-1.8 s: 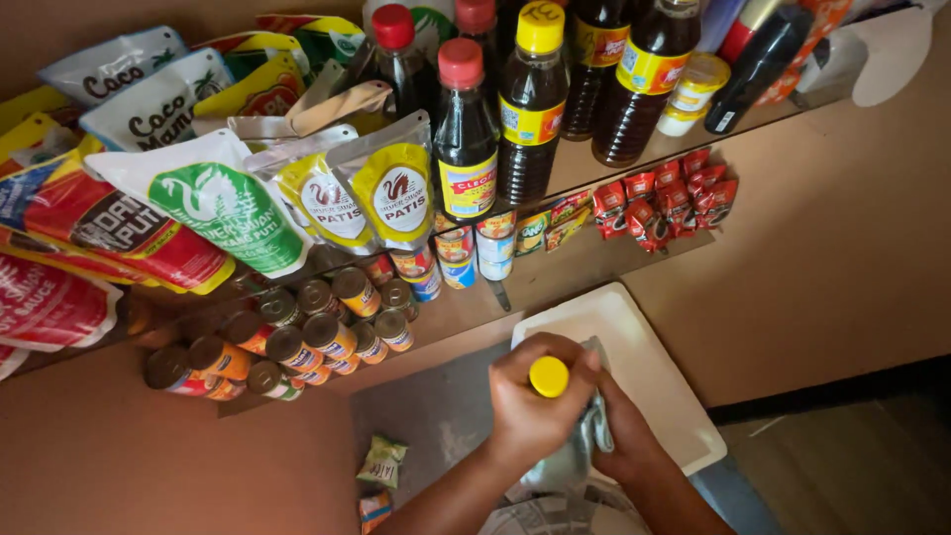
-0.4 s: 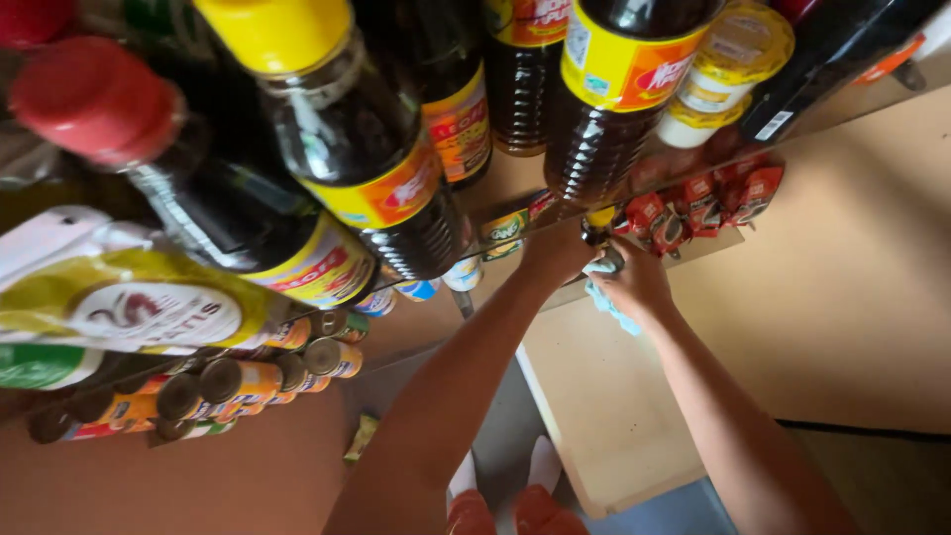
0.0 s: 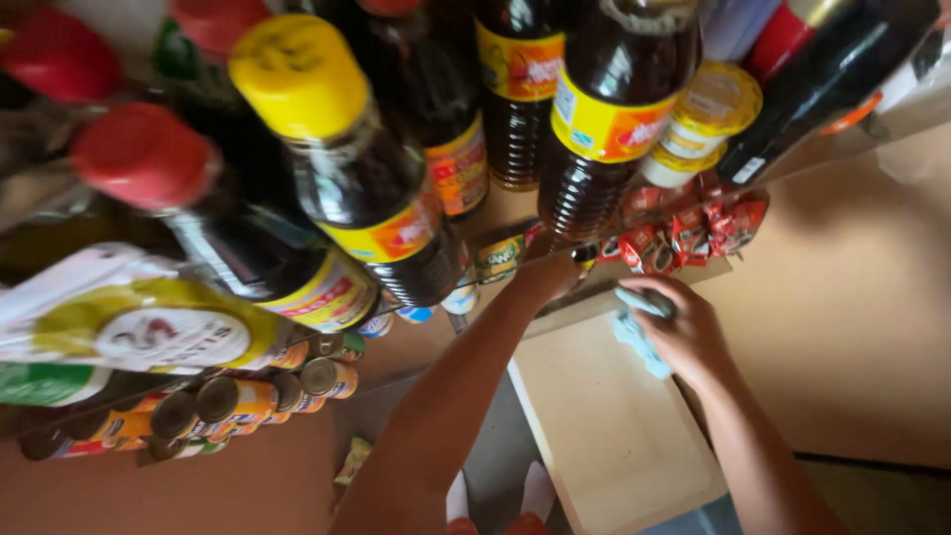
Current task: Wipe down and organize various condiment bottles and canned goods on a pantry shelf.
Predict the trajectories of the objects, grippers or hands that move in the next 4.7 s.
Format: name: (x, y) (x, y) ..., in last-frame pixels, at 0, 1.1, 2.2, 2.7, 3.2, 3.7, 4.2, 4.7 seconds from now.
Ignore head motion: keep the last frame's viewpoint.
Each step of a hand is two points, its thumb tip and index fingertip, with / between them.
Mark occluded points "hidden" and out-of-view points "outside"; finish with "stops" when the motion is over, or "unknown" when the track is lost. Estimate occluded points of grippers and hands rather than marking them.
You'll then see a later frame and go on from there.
light blue cleaning cloth: (642, 330) (767, 400) (642, 322) (601, 313) (563, 312) (553, 310) (554, 308) (585, 357)
yellow-capped dark sauce bottle: (584, 259) (584, 273) (584, 273) (535, 288) (495, 278) (506, 269) (504, 261) (499, 259)
yellow-capped dark sauce bottle: (609, 111) (673, 245) (632, 263) (588, 268) (546, 261) (556, 256) (551, 250) (542, 247)
left hand: (583, 271)/(581, 255) (325, 314)/(34, 195) (607, 262)/(586, 221) (551, 305)/(527, 270) (502, 315)/(506, 262) (512, 299)/(521, 251) (510, 293)/(519, 251) (563, 363)/(552, 322)
right hand: (631, 312)/(627, 288) (639, 333)/(719, 212) (615, 294)/(654, 252) (576, 298)/(604, 262) (538, 299)/(558, 269) (533, 295)/(553, 275) (534, 297)/(560, 262) (573, 306)/(584, 300)

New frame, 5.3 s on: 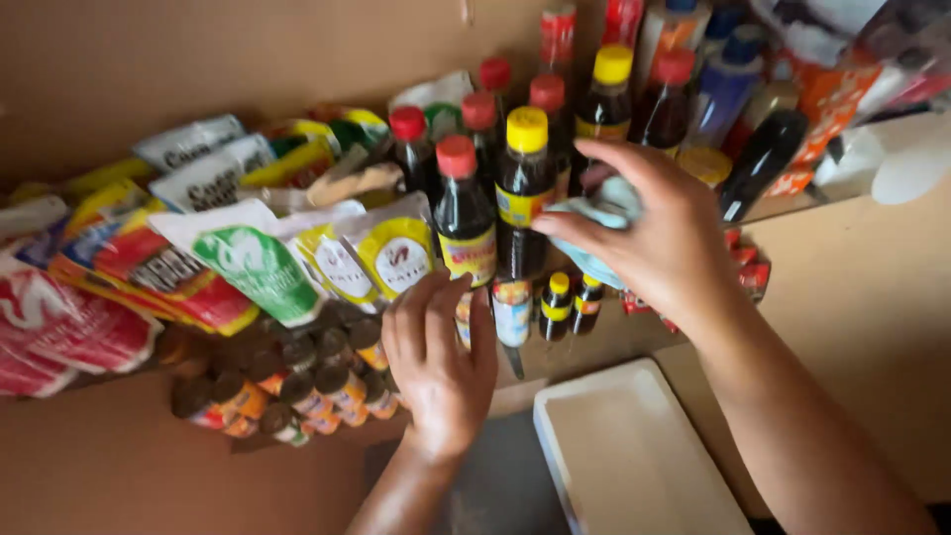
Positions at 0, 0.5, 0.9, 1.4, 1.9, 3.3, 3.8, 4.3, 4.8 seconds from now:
light blue cleaning cloth: (599, 230) (560, 251) (669, 352) (634, 331) (643, 339) (671, 398) (669, 380) (673, 363) (677, 372)
yellow-capped dark sauce bottle: (525, 193) (536, 220) (645, 332) (628, 309) (633, 305) (650, 284) stops
red-capped Cleofe soy sauce bottle: (464, 215) (464, 215) (464, 215) (464, 215) (494, 244) (690, 332) (686, 321) (686, 308) (685, 296)
left hand: (478, 298)/(462, 278) (463, 297)/(441, 274) (461, 287)/(442, 272) (498, 239)/(456, 186) (506, 217)/(476, 170) (693, 312)/(690, 291) (674, 314)/(695, 290) (677, 372)/(691, 343) (534, 128)/(502, 65)
right hand: (549, 226)/(584, 155) (521, 247)/(567, 178) (637, 340)/(671, 299) (623, 317)/(650, 293) (624, 326)/(648, 302) (655, 354)/(670, 350) (664, 327)/(676, 333) (658, 326)/(695, 310) (669, 332)/(706, 315)

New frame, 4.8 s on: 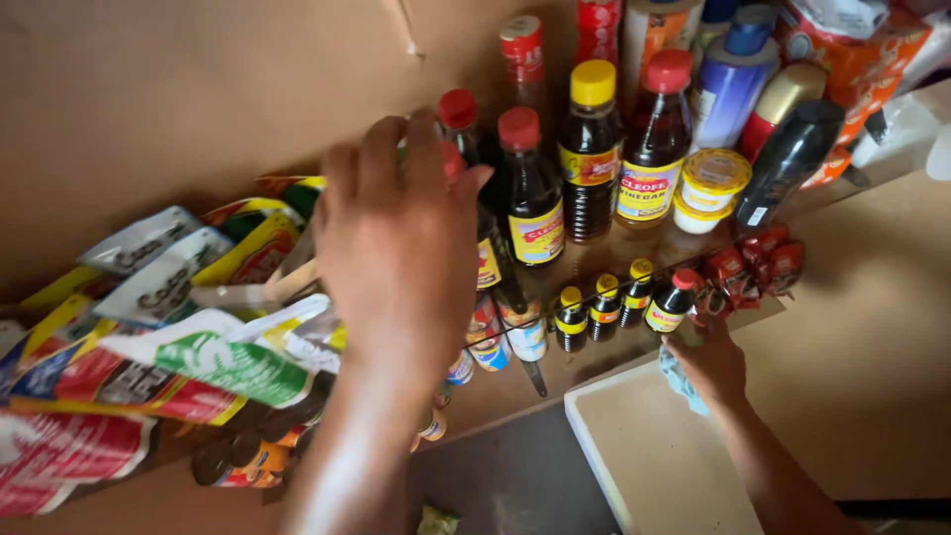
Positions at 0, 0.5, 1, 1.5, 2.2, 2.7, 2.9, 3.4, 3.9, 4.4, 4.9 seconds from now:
light blue cleaning cloth: (681, 377) (689, 385) (650, 476) (645, 455) (644, 377) (647, 382) (648, 378) (654, 386) (657, 387) (660, 385) (656, 378)
red-capped Cleofe soy sauce bottle: (475, 238) (465, 255) (651, 405) (652, 408) (656, 338) (657, 337) (657, 333) (657, 341) (653, 338) stops
red-capped Cleofe soy sauce bottle: (530, 196) (530, 196) (530, 196) (530, 196) (530, 196) (535, 213) (536, 214) (625, 336) (614, 366) (616, 357) (614, 356)
left hand: (477, 175)/(426, 114) (470, 177)/(412, 177) (670, 383)/(619, 369) (623, 378)/(607, 341) (549, 235)/(472, 187) (583, 243)/(496, 203) (576, 239)/(496, 205) (647, 395)/(549, 316) (623, 388)/(589, 351) (631, 376)/(589, 349) (627, 378)/(586, 360)
right hand: (666, 336)/(702, 313) (671, 351)/(691, 335) (606, 475)/(652, 382) (634, 419)/(663, 385) (632, 358)/(668, 333) (631, 361)/(661, 342) (635, 359)/(667, 340) (639, 367)/(666, 341) (638, 369)/(660, 344) (639, 371)/(666, 343) (633, 369)/(675, 314)

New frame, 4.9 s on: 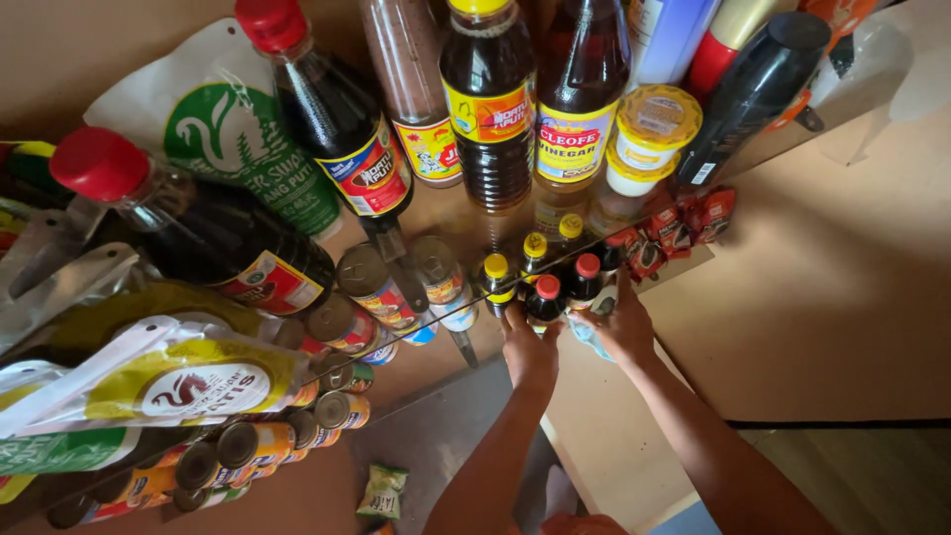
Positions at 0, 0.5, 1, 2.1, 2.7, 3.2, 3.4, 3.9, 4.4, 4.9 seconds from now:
light blue cleaning cloth: (591, 324) (598, 339) (605, 150) (539, 185) (601, 399) (527, 357) (525, 353) (539, 370) (516, 382) (522, 380)
red-capped Cleofe soy sauce bottle: (584, 282) (554, 304) stops
red-capped Cleofe soy sauce bottle: (544, 305) (520, 319) stops
yellow-capped dark sauce bottle: (492, 104) (492, 104) (492, 104) (465, 169) (551, 377) (508, 340) (507, 338) (508, 335) (517, 324) (517, 325)
red-capped dark bottle with red label: (208, 230) (208, 230) (208, 230) (264, 174) (499, 383) (484, 356) (480, 349) (473, 336) stops
left hand: (562, 324)/(521, 304) (541, 342)/(508, 321) (169, 225)/(45, 165) (243, 82)/outside (487, 416)/(477, 349) (472, 341)/(465, 316) (472, 337)/(470, 314) (481, 356)/(449, 319) (481, 353)/(458, 343) (484, 357)/(457, 338)
right hand: (569, 315)/(619, 257) (582, 317)/(614, 273) (598, 85)/outside (462, 131)/(518, 30) (553, 383)/(570, 331) (505, 337)/(516, 311) (503, 333)/(511, 306) (523, 350)/(538, 315) (505, 355)/(530, 349) (505, 359)/(531, 345)

